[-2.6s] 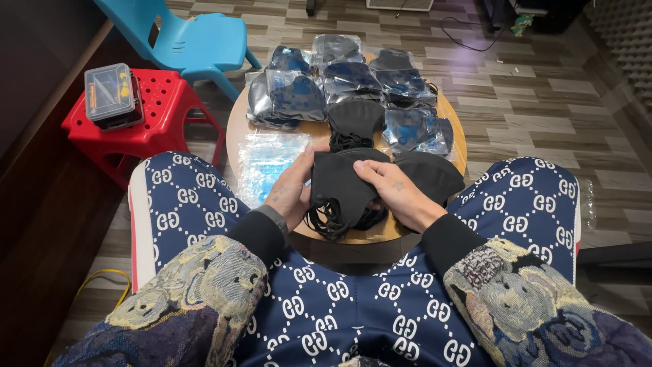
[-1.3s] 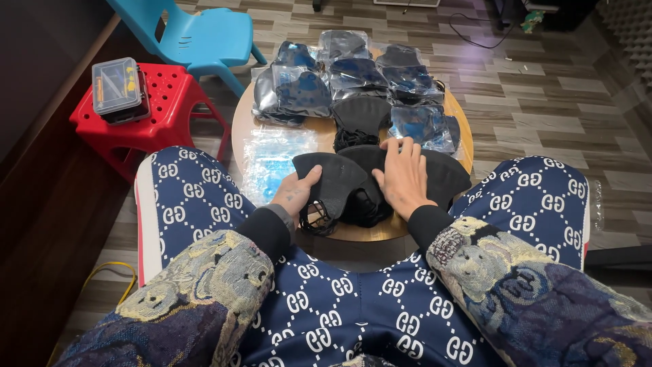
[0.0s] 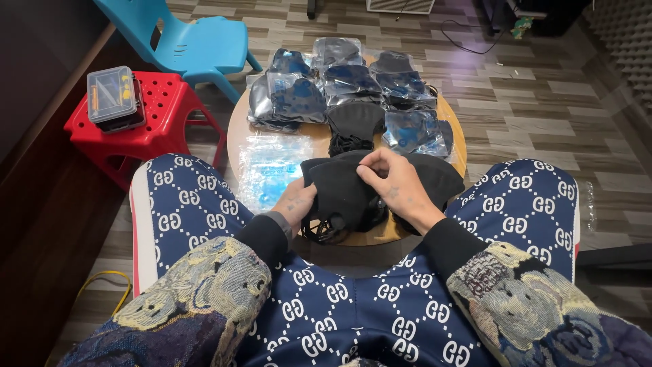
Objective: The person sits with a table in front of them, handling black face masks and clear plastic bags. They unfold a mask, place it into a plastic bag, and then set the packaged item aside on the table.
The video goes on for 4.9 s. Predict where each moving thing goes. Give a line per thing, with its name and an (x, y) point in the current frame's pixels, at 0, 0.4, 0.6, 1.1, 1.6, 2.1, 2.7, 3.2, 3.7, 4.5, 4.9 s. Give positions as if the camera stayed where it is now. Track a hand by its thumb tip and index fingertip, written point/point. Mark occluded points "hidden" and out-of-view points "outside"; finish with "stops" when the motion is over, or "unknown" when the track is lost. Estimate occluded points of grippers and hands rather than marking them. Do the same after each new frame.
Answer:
bunch of black face masks: (336, 191) (338, 190) (340, 190) (342, 188) (344, 187) (343, 186) (319, 185) (321, 186) (322, 187) (319, 184) (334, 190)
left hand: (332, 169)/(330, 175) (339, 165)/(339, 176) (327, 147)/(333, 171) (318, 147)/(333, 161) (315, 152)/(331, 146) (325, 148)/(335, 159) (310, 167)/(307, 176) (315, 168)/(309, 178) (315, 170)/(310, 179) (315, 167)/(311, 175) (335, 174)/(330, 175)
right hand: (361, 169)/(359, 163) (359, 170)/(366, 173) (361, 171)/(368, 174) (362, 164)/(357, 180) (360, 164)/(352, 179) (359, 159)/(356, 173) (366, 176)/(368, 166) (370, 177)/(378, 153) (373, 172)/(382, 157) (381, 164)/(376, 158) (353, 172)/(356, 169)

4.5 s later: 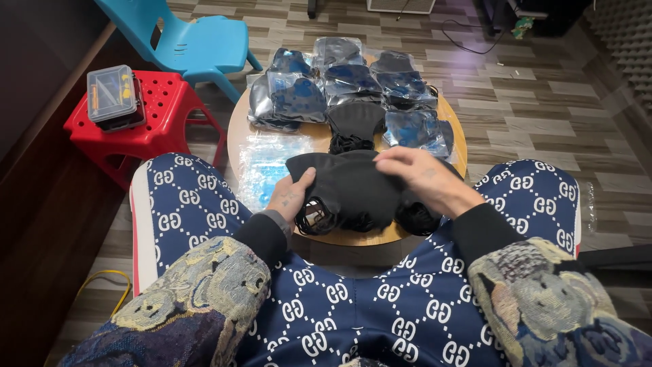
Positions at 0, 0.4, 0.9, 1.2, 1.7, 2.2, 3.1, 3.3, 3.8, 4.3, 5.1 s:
bunch of black face masks: (319, 183) (333, 190) (339, 188) (340, 190) (342, 188) (344, 192) (356, 178) (358, 177) (357, 176) (357, 176) (399, 137)
clear plastic bag: (272, 169) (272, 169) (272, 169) (272, 169) (272, 169) (272, 169) (283, 180) (286, 181) (288, 183) (290, 176) (336, 178)
left hand: (315, 167)/(311, 175) (334, 174)/(330, 175) (318, 148)/(328, 169) (328, 160)/(327, 170) (306, 148)/(321, 143) (322, 156)/(327, 152) (273, 168)/(252, 169) (273, 173)/(248, 171) (274, 181)/(246, 177) (267, 162)/(255, 158) (331, 165)/(322, 159)
right hand: (380, 164)/(375, 158) (352, 172)/(356, 169) (359, 169)/(361, 169) (354, 169)/(360, 174) (354, 164)/(348, 179) (352, 167)/(351, 181) (359, 168)/(363, 172) (358, 167)/(363, 171) (358, 167)/(363, 171) (357, 168)/(362, 171) (396, 131)/(399, 123)

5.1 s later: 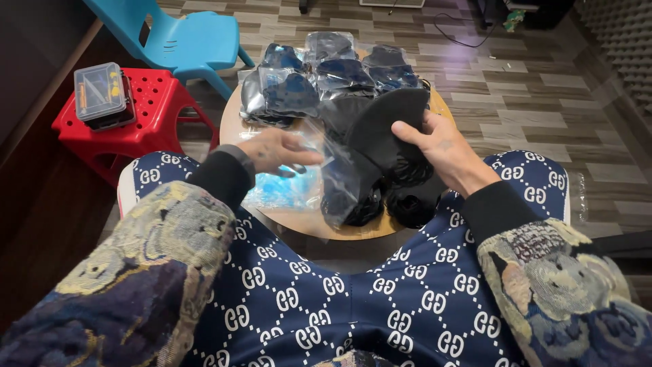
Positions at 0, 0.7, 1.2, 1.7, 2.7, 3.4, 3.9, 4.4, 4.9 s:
bunch of black face masks: (390, 131) (373, 172) (346, 185) (348, 165) (328, 123) (375, 121) outside hidden hidden
clear plastic bag: (328, 173) (348, 179) (346, 178) (347, 165) (324, 118) (370, 117) outside hidden hidden
left hand: (323, 161)/(314, 155) (342, 171)/(337, 162) (351, 161)/(348, 148) (324, 158)/(315, 149) (313, 121)/(310, 123) (369, 150)/(359, 150) (350, 151)/(356, 153) (317, 135)/(316, 139) (318, 139)/(316, 142)
right hand: (386, 125)/(390, 117) (360, 175)/(365, 167) (357, 179)/(358, 179) (367, 167)/(371, 170) (386, 146)/(381, 146) (410, 125)/(406, 133) (629, 133)/(610, 113) outside/(646, 121) (645, 183)/(627, 169)

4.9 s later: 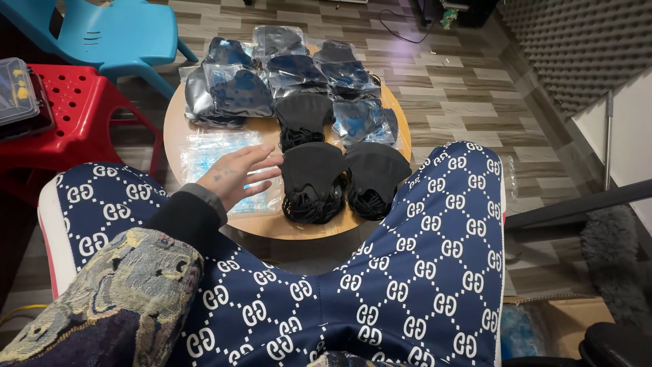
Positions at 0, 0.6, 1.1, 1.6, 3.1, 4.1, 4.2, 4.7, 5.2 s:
bunch of black face masks: hidden hidden hidden hidden (312, 164) (275, 185) (275, 185) (275, 186) (266, 182)
left hand: (273, 146)/(271, 148) (269, 149)/(268, 150) (271, 157)/(269, 158) (257, 160)/(251, 173) (267, 165)/(258, 183) (269, 169)/(265, 176) (269, 169)/(265, 177) (270, 169)/(264, 177) (260, 165)/(255, 174)
right hand: (562, 169)/(548, 157) (556, 184)/(546, 178) unknown

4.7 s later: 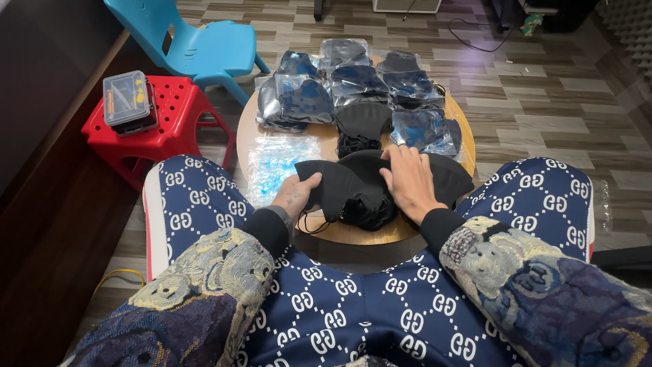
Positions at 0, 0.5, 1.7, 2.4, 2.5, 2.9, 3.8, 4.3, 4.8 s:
bunch of black face masks: (328, 187) (320, 182) (344, 191) (350, 192) (349, 193) (324, 190) (319, 186) (334, 190) (341, 189)
left hand: (325, 170)/(318, 178) (316, 165)/(311, 174) (332, 158)/(331, 168) (332, 158)/(341, 161) (344, 165)/(348, 173) (316, 173)/(313, 183) (311, 169)/(306, 180) (327, 171)/(327, 177) (324, 149)/(327, 172)
right hand: (382, 172)/(386, 158) (410, 145)/(407, 143) (360, 174)/(357, 179) (363, 172)/(357, 180) (359, 172)/(355, 180) (372, 178)/(373, 175) (400, 152)/(399, 148) (361, 174)/(362, 170) (366, 173)/(370, 173)

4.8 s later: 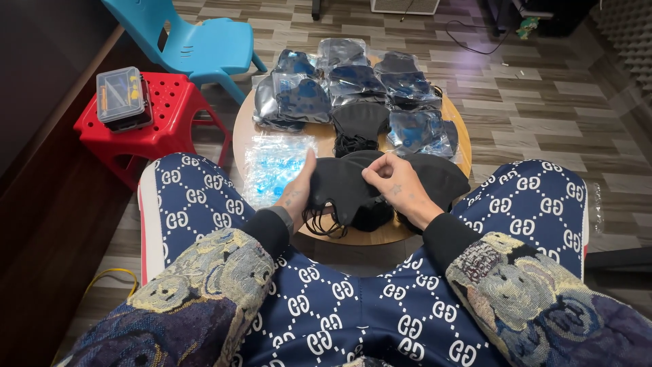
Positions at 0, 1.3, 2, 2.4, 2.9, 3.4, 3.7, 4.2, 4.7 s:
bunch of black face masks: (339, 189) (345, 194) (331, 191) (330, 190) (313, 180) (338, 191) (341, 190) (344, 185) (345, 191)
left hand: (323, 147)/(325, 171) (344, 168)/(346, 180) (324, 172)/(320, 184) (323, 172)/(319, 184) (307, 164)/(302, 177) (339, 168)/(339, 181) (324, 149)/(336, 174) (310, 147)/(325, 149) (315, 148)/(330, 154)
right hand: (364, 172)/(368, 173) (357, 170)/(352, 180) (371, 191)/(378, 163) (375, 175)/(384, 163) (395, 158)/(392, 153) (360, 175)/(367, 176) (361, 174)/(368, 174) (364, 167)/(357, 181) (360, 169)/(351, 183)

